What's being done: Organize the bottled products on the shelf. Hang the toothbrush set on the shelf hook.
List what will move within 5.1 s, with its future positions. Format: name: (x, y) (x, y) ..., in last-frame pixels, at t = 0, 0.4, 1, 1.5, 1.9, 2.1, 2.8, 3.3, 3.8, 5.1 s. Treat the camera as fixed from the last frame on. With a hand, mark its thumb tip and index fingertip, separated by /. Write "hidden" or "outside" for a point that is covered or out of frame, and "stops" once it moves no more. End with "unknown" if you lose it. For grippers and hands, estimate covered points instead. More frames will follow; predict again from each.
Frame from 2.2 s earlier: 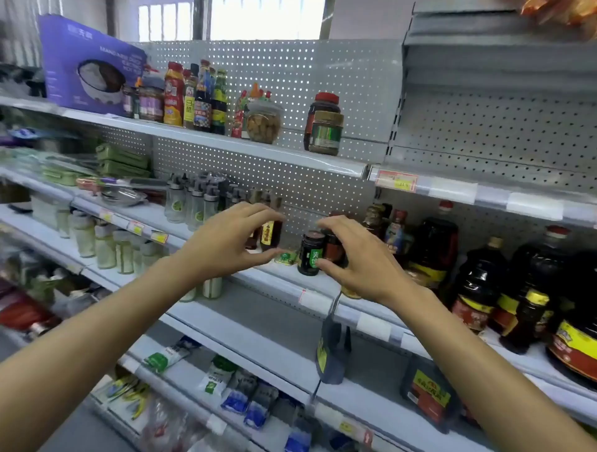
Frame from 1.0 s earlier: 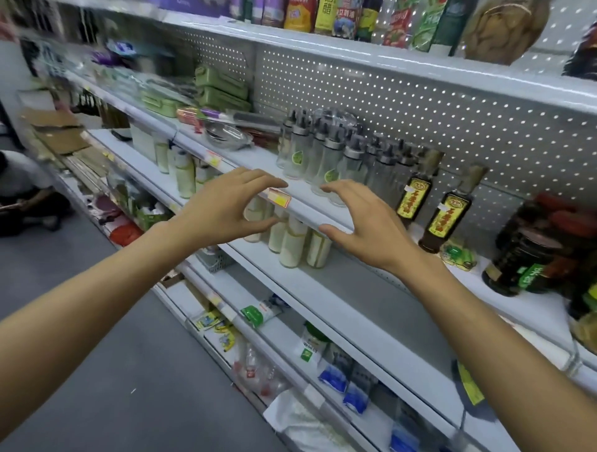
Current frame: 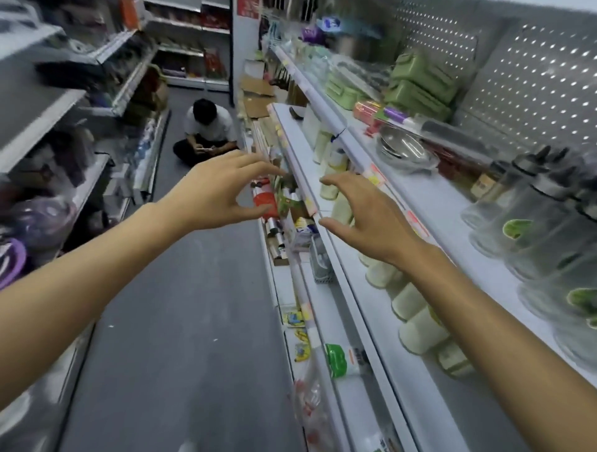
left hand: (276, 207)/(281, 172) (208, 166)/(216, 141) (108, 152)/(111, 130) outside outside outside unknown
right hand: (322, 219)/(324, 182) (241, 175)/(245, 146) (144, 152)/(139, 128) (44, 137)/(17, 114) outside outside outside outside outside outside

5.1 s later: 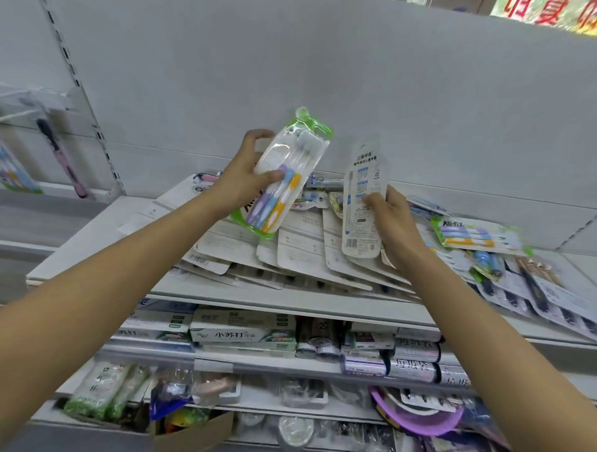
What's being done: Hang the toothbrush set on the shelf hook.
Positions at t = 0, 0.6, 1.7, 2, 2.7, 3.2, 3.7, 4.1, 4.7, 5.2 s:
green All-fix three-toothbrush pack: (283, 174) (218, 203) outside outside outside outside outside outside outside outside
yellow bear pack with green child's toothbrush: (364, 202) (315, 196) outside outside outside outside outside outside outside outside
left hand: (286, 174)/(276, 139) (211, 197)/(210, 180) outside outside outside outside outside outside outside outside
right hand: (368, 197)/(361, 190) (305, 154)/(302, 172) outside outside outside outside outside outside outside outside

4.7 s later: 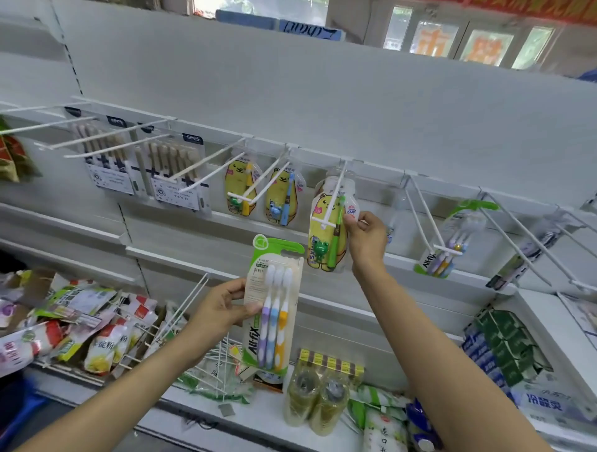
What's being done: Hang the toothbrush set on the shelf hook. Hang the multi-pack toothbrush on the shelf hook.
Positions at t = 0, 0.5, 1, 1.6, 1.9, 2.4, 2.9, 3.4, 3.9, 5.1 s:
green All-fix three-toothbrush pack: (272, 306) (283, 300) (326, 315) (460, 352) (501, 347) (499, 330) (472, 297) (453, 255) (452, 251) (453, 240)
yellow bear pack with green child's toothbrush: (331, 224) (330, 207) stops
left hand: (265, 310)/(265, 287) (270, 303)/(274, 282) (324, 318)/(319, 296) (452, 364)/(457, 344) (472, 383)/(485, 372) (486, 365)/(490, 350) (459, 331)/(460, 321) (445, 279)/(447, 277) (444, 278)/(442, 273) outside
right hand: (345, 218)/(346, 222) (342, 208)/(338, 214) (358, 273)/(352, 264) (491, 348)/(487, 334) (543, 346)/(542, 332) (532, 328)/(534, 317) (506, 289)/(502, 283) (480, 244)/(474, 244) (476, 244)/(470, 245) outside

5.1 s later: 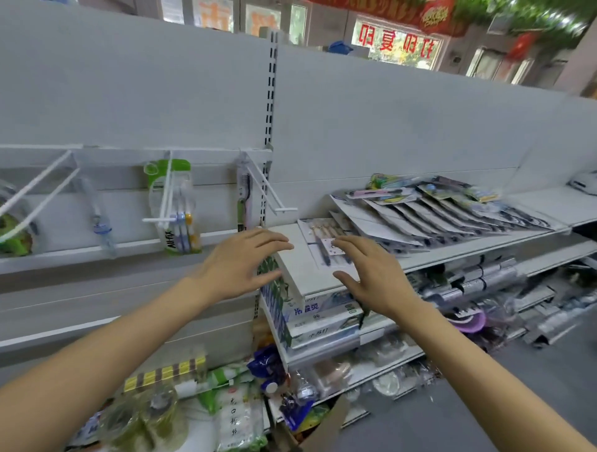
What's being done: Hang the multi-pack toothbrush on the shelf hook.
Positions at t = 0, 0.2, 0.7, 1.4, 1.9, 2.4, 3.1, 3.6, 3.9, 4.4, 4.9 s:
white six-piece toothbrush pack: (366, 220) (366, 220) (375, 220) (333, 224) (318, 228) (300, 252) (194, 332) outside outside outside outside
white six-piece toothbrush pack: (394, 220) (394, 220) (394, 220) (388, 209) (386, 188) (359, 238) (275, 310) (131, 359) outside outside outside
left hand: (284, 270)/(292, 244) (333, 253)/(334, 235) (368, 212)/(363, 224) (317, 223)/(313, 222) (301, 228)/(298, 227) (286, 257)/(284, 252) (168, 356)/(169, 333) outside outside outside outside
right hand: (336, 273)/(335, 244) (382, 259)/(381, 234) (412, 234)/(407, 219) (415, 248)/(408, 231) (414, 182)/(413, 190) (396, 250)/(394, 230) (297, 318)/(294, 311) (167, 352)/(164, 342) (1, 405)/outside outside outside

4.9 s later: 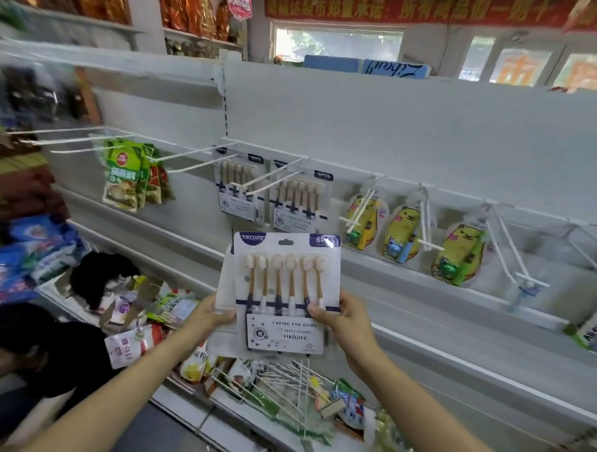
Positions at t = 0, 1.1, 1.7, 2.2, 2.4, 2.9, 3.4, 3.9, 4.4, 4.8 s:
white six-piece toothbrush pack: (226, 303) (187, 302) (187, 296) (190, 297) (194, 286) (213, 231) (216, 246) (192, 237) (213, 222) (240, 204)
white six-piece toothbrush pack: (285, 293) (124, 190) (181, 175) (210, 175) (211, 174) (165, 146) stops
left hand: (237, 315)/(241, 299) (157, 276)/(165, 271) (153, 276)/(161, 273) (156, 279)/(161, 272) (155, 273)/(161, 263) (170, 243)/(172, 227) (176, 252)/(177, 219) (140, 246)/(152, 231) (165, 230)/(166, 212) (199, 212)/(199, 203)
right hand: (312, 308)/(312, 295) (179, 223)/(185, 218) (217, 198)/(220, 194) (236, 196)/(242, 199) (231, 197)/(250, 203) (175, 240)/(186, 228) (196, 233)/(198, 246) (180, 221)/(188, 235) (198, 206)/(197, 212) (230, 188)/(237, 192)

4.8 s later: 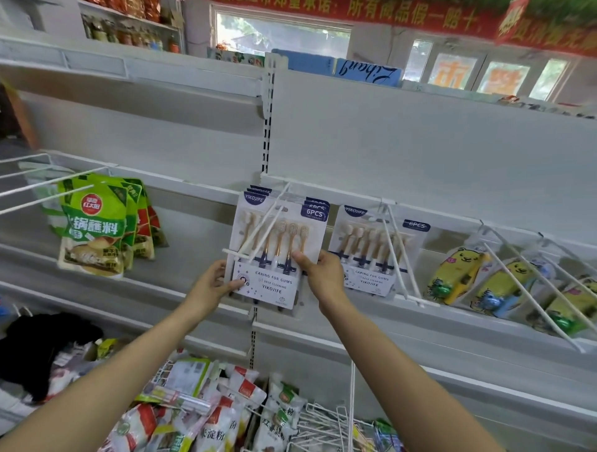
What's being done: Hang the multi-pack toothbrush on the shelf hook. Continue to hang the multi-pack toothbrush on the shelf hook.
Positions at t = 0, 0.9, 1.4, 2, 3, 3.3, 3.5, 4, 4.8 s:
white six-piece toothbrush pack: (274, 252) (277, 237) (277, 237) (277, 237) hidden hidden hidden hidden hidden
left hand: (244, 283)/(239, 269) (243, 290)/(232, 267) (345, 345)/(352, 312) outside outside outside outside outside outside
right hand: (295, 251)/(298, 251) (323, 276)/(333, 270) (420, 366)/(418, 335) outside outside outside outside outside outside

